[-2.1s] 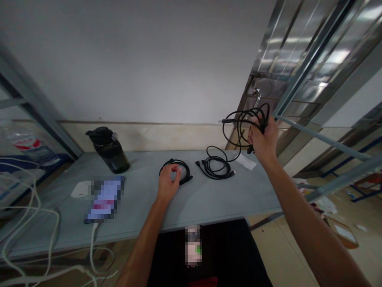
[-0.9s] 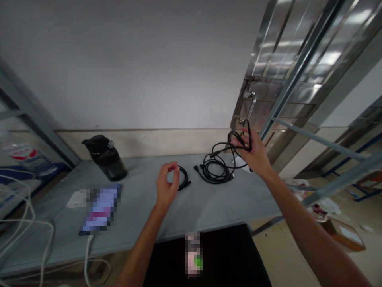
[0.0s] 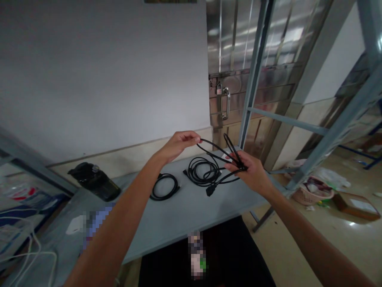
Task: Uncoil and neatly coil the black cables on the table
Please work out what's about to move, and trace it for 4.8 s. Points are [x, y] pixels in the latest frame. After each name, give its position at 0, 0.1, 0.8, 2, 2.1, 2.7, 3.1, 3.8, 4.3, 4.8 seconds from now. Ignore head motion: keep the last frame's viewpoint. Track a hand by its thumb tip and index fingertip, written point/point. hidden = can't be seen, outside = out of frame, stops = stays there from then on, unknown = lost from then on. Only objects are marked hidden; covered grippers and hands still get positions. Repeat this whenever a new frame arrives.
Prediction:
black HDMI cable: [224, 159] [224, 161] [220, 154] [218, 150] [218, 149] [217, 150] [219, 158] [216, 167] [212, 163] [218, 153]
left hand: [202, 141]/[200, 141] [197, 138]/[197, 141] [184, 128]/[183, 133] [180, 119]/[178, 125] [186, 115]/[183, 123] [196, 112]/[193, 125] [193, 134]/[189, 137] [195, 167]/[191, 168] [187, 146]/[182, 148] [209, 126]/[201, 132]
right hand: [223, 166]/[227, 161] [225, 169]/[229, 163] [236, 160]/[236, 151] [243, 154]/[245, 152] [234, 155]/[238, 151] [219, 164]/[222, 156] [229, 152]/[229, 148] [222, 158]/[222, 152] [219, 161]/[220, 153] [221, 164]/[221, 156]

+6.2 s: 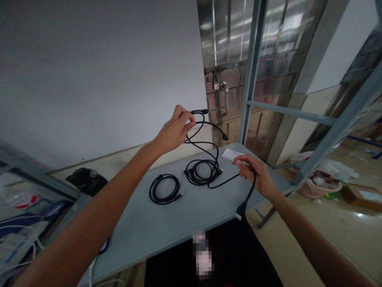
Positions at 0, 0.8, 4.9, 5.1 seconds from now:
black HDMI cable: [214, 150] [212, 146] [204, 220] [199, 218]
left hand: [193, 124]/[194, 124] [187, 117]/[191, 113] unknown
right hand: [236, 162]/[235, 164] [236, 158]/[237, 157] [219, 247]/[225, 255] [211, 222]/[211, 235]

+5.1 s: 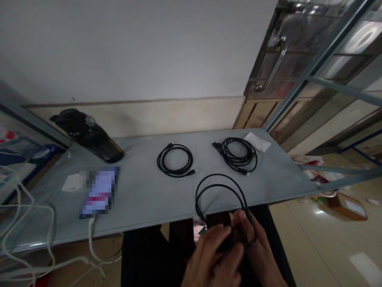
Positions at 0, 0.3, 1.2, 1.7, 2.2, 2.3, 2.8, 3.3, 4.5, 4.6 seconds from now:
black HDMI cable: [222, 203] [214, 201] [205, 143] [193, 129] [193, 130] [193, 130] [186, 130] [181, 122] [185, 132] [186, 133]
left hand: [224, 261]/[231, 236] [204, 227]/[207, 227] [186, 117]/[192, 132] [184, 131]/[191, 134] [177, 129]/[185, 129] [173, 127]/[181, 127] [147, 124]/[155, 121] [127, 125]/[133, 119] [164, 122]/[176, 131] [166, 122]/[178, 132]
right hand: [238, 211]/[230, 221] [228, 207]/[222, 217] [214, 120]/[211, 134] [187, 138]/[186, 137] [188, 143]/[185, 141] [191, 139]/[188, 140] [218, 125]/[212, 129] [223, 125]/[218, 126] [178, 153]/[180, 151] [176, 155]/[179, 151]

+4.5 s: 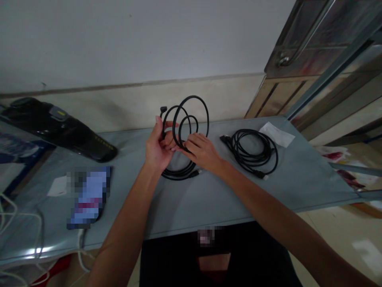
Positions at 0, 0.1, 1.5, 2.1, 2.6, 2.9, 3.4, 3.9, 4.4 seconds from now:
black HDMI cable: [185, 125] [186, 127] [174, 128] [174, 135] [176, 139] [177, 142] [179, 146] stops
left hand: [156, 113]/[173, 125] [158, 113]/[175, 126] [169, 119]/[168, 134] [169, 125]/[162, 127] [169, 137]/[164, 130] [169, 140]/[165, 138] [177, 147]/[166, 143] [171, 143]/[169, 138] [166, 143]/[173, 133]
right hand: [177, 152]/[180, 149] [176, 154]/[179, 148] [187, 147]/[186, 148] [194, 143]/[185, 140] [197, 141]/[191, 141] [199, 143]/[191, 146] [202, 146]/[191, 147] [199, 145]/[184, 133] [200, 141]/[190, 128]

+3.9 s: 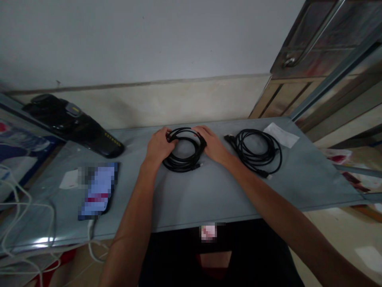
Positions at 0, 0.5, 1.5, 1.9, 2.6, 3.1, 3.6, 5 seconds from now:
black HDMI cable: [257, 151] [257, 151] [257, 151] [257, 151] [257, 151] [264, 150] [276, 149] hidden
left hand: [176, 141]/[174, 136] [171, 141]/[178, 131] [179, 130]/[177, 133] [172, 123]/[173, 125] [185, 130]/[186, 130] [207, 169]/[208, 163] [198, 180]/[197, 177] [223, 200]/[219, 186]
right hand: [204, 143]/[189, 132] [204, 140]/[196, 126] [188, 145]/[185, 140] [192, 138]/[189, 134] [238, 158]/[243, 152] [243, 153]/[244, 154] [262, 147]/[257, 151] unknown

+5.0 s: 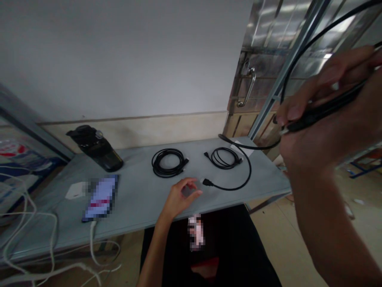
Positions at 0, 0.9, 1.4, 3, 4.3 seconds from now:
black HDMI cable: hidden [211, 179] [209, 177] [212, 191] [175, 158]
left hand: [200, 190]/[198, 182] [199, 192]/[200, 191] [200, 188]/[199, 190] [106, 191]/[113, 199] [168, 153]/[167, 151]

